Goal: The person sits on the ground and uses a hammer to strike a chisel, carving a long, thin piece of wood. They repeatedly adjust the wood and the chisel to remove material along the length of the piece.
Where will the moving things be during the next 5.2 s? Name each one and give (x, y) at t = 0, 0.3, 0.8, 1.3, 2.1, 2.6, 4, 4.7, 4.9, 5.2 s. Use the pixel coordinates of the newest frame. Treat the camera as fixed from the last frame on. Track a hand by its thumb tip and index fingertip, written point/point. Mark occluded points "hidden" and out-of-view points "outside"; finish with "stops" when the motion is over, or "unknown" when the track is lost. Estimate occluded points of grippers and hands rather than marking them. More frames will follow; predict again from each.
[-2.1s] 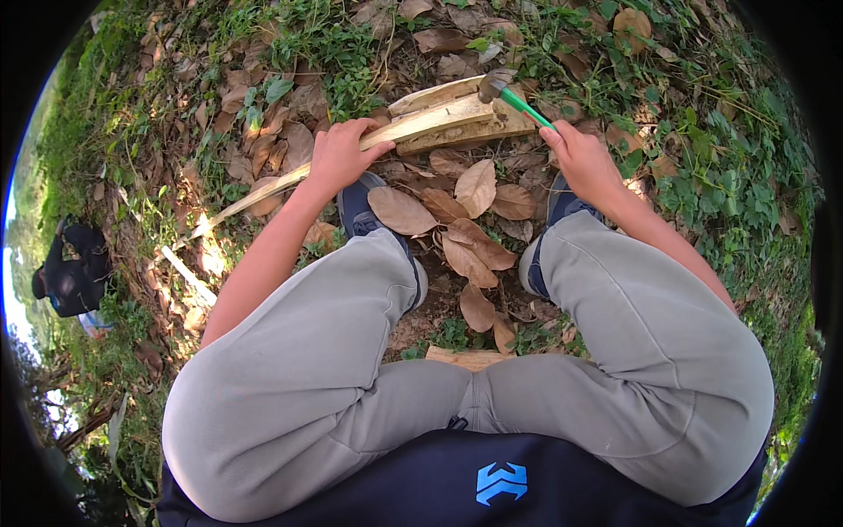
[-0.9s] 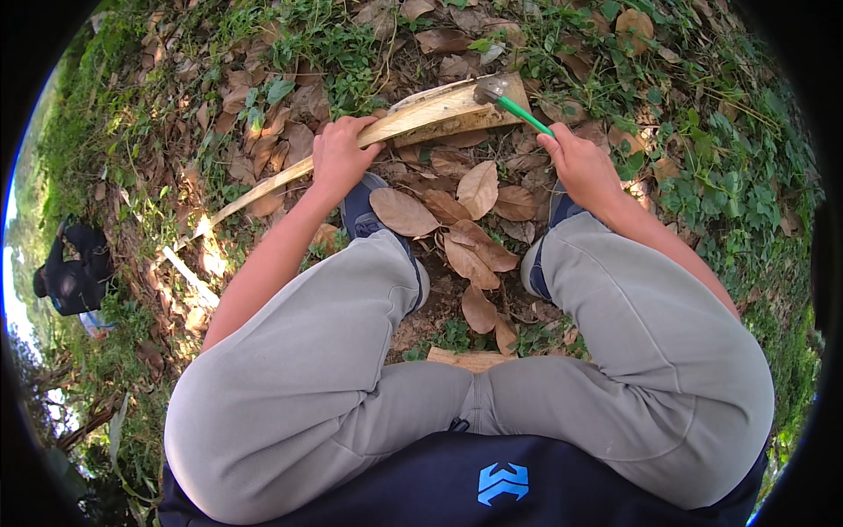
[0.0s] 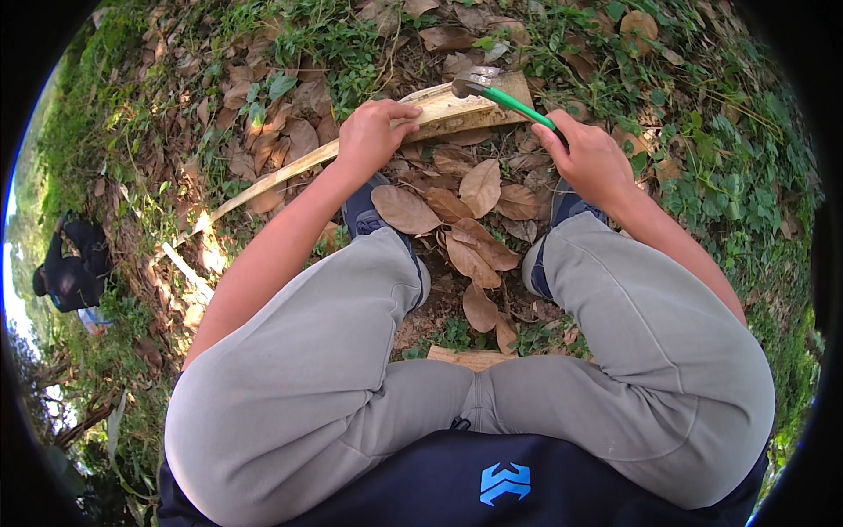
green-handled claw hammer: (508, 103) (495, 112) (491, 110) (497, 117) (488, 114) (501, 98) (500, 113) (490, 90) (489, 110) (498, 106)
right hand: (539, 129)/(556, 132) (529, 136)/(545, 135) (524, 136)/(536, 130) (530, 141)/(535, 132) (521, 133)/(542, 137) (530, 129)/(543, 134) (525, 138)/(538, 136) (524, 117)/(541, 118) (524, 133)/(539, 128) (529, 132)/(544, 131)

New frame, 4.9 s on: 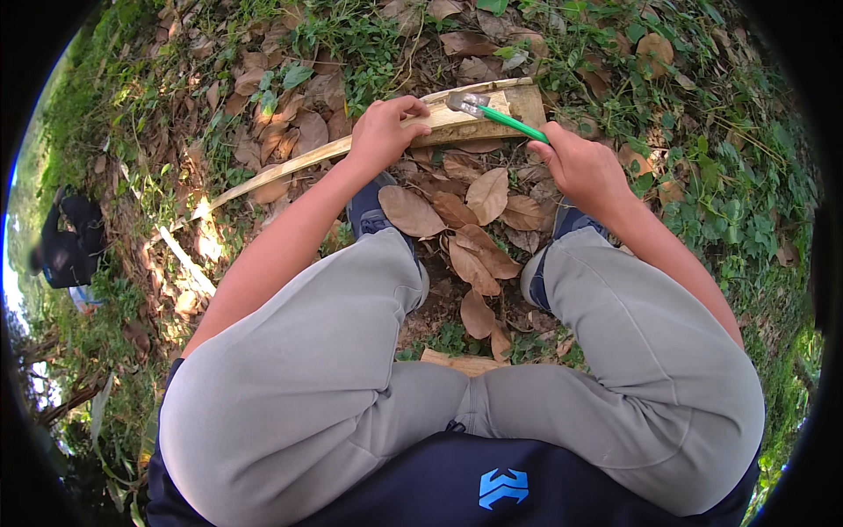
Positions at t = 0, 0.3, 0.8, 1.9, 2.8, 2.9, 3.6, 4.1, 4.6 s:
green-handled claw hammer: (502, 119) (513, 116) (506, 128) (503, 107) (515, 109) (515, 113) (512, 113) (535, 74) (526, 69)
left hand: (426, 128)/(421, 112) (426, 130)/(418, 113) (427, 129)/(422, 112) (426, 130)/(419, 112) (426, 131)/(419, 113) (428, 131)/(421, 113) (426, 130)/(420, 114) (426, 132)/(418, 110) (426, 135)/(402, 113)
right hand: (535, 144)/(550, 141) (541, 144)/(555, 144) (530, 154)/(539, 147) (536, 139)/(552, 136) (543, 141)/(552, 140) (542, 147)/(550, 144) (541, 144)/(551, 139) (561, 103)/(566, 100) (555, 92)/(549, 71)

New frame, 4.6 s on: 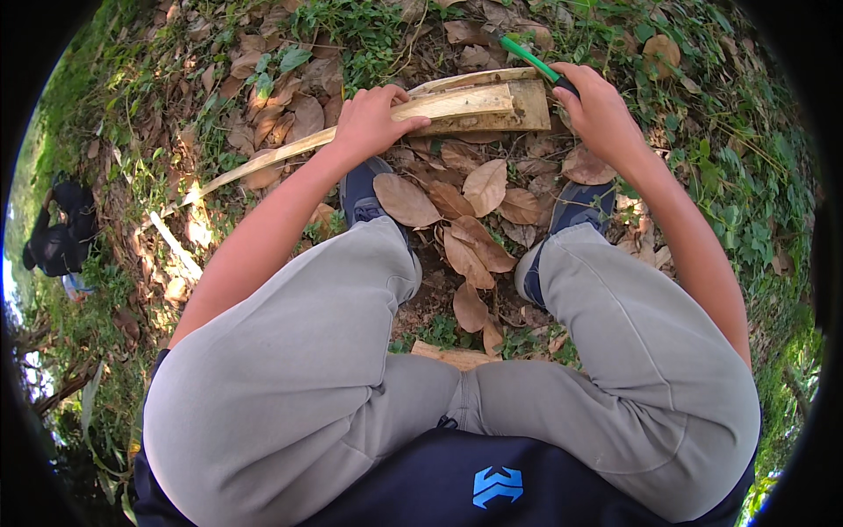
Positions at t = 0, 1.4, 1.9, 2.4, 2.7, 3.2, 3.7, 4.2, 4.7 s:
green-handled claw hammer: (533, 62) (464, 38) (480, 75) (479, 52) (510, 45) (536, 67) (519, 131) (555, 88) (523, 135)
short thin wood sliver: (473, 78) (467, 86) (467, 94) (468, 93) hidden hidden hidden hidden hidden
left hand: (426, 123)/(402, 100) (428, 140)/(395, 105) (426, 140)/(395, 103) (425, 140)/(392, 103) (426, 140)/(395, 101) (424, 131)/(407, 110) (424, 131)/(407, 108) (395, 136)/(411, 110) (404, 142)/(417, 108)
right hand: (562, 87)/(556, 65) (511, 66)/(498, 46) (522, 94)/(512, 77) (526, 87)/(507, 68) (555, 74)/(540, 53) (575, 101)/(566, 78) (552, 159)/(554, 138) (578, 136)/(581, 123) (558, 163)/(555, 141)

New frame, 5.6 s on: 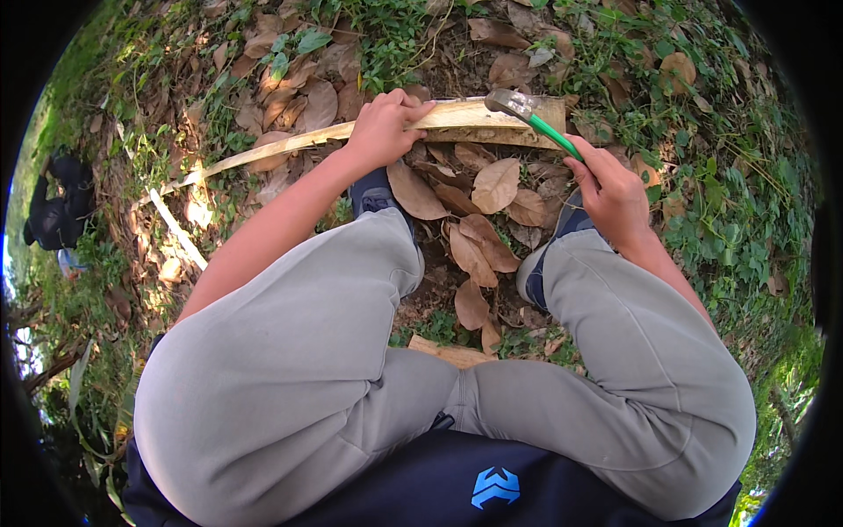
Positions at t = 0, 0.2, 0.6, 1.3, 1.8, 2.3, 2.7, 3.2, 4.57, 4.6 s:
green-handled claw hammer: (543, 128) (556, 139) (580, 114) (552, 111) (569, 148) (490, 208) (504, 229) (487, 281) (502, 158) (505, 149)
long thin pale wood strip: (341, 130) (339, 133) (342, 131) (340, 133) (333, 129) (327, 132) (323, 134) (326, 131) stops
left hand: (420, 132)/(436, 104) (419, 134)/(435, 105) (422, 134)/(434, 104) (422, 134)/(436, 101) (412, 130)/(428, 99) (404, 132)/(421, 97) (405, 131)/(420, 98) (409, 128)/(421, 97) stops
right hand: (570, 164)/(569, 136) (576, 168)/(575, 141) (600, 167)/(602, 146) (577, 158)/(582, 155) (596, 187)/(595, 166) (534, 222)/(521, 208) (562, 223)/(538, 217) (536, 270)/(518, 270) (563, 194)/(546, 168) (563, 189)/(547, 160)

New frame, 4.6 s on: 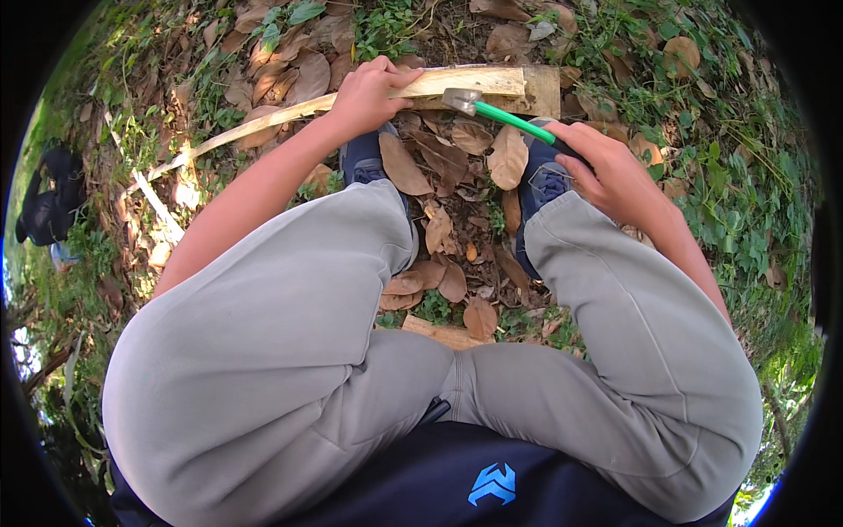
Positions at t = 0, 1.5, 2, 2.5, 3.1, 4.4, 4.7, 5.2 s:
green-handled claw hammer: (506, 119) (537, 109) (536, 105) (544, 106) (549, 121) (578, 127) (558, 101) (562, 117)
right hand: (566, 161)/(550, 131) (568, 145)/(570, 123) (564, 148)/(567, 124) (572, 152)/(575, 127) (566, 157)/(568, 134) (575, 161)/(582, 138) (575, 150)/(579, 129) (574, 155)/(578, 131)

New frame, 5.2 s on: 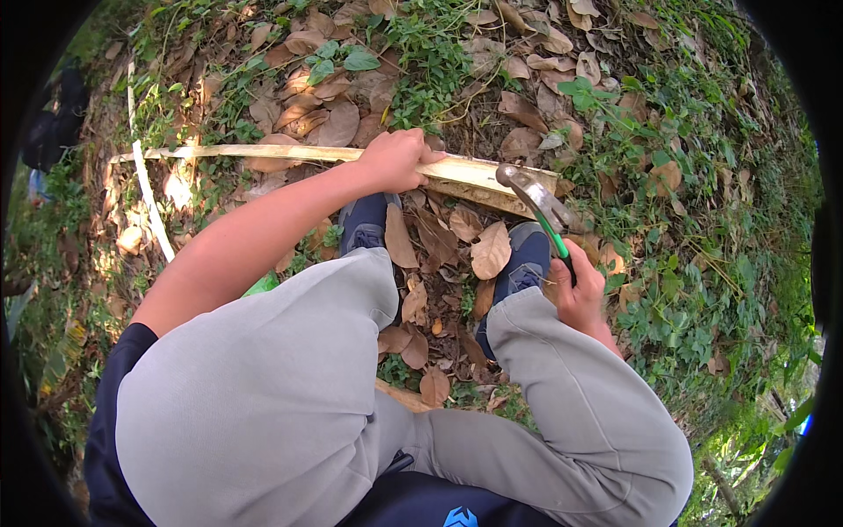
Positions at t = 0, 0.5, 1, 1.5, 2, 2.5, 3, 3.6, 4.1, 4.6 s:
green-handled claw hammer: (549, 227) (551, 203) (561, 228) (550, 232) (540, 220) (531, 220) (537, 211) (553, 215) (543, 215) (555, 209)
right hand: (552, 260)/(560, 240) (556, 248)/(562, 229) (553, 259)/(562, 239) (549, 257)/(556, 236) (543, 255)/(550, 239) (542, 257)/(548, 243) (544, 255)/(550, 248) (553, 263)/(556, 251) (548, 262)/(552, 245) (573, 259)/(578, 262)

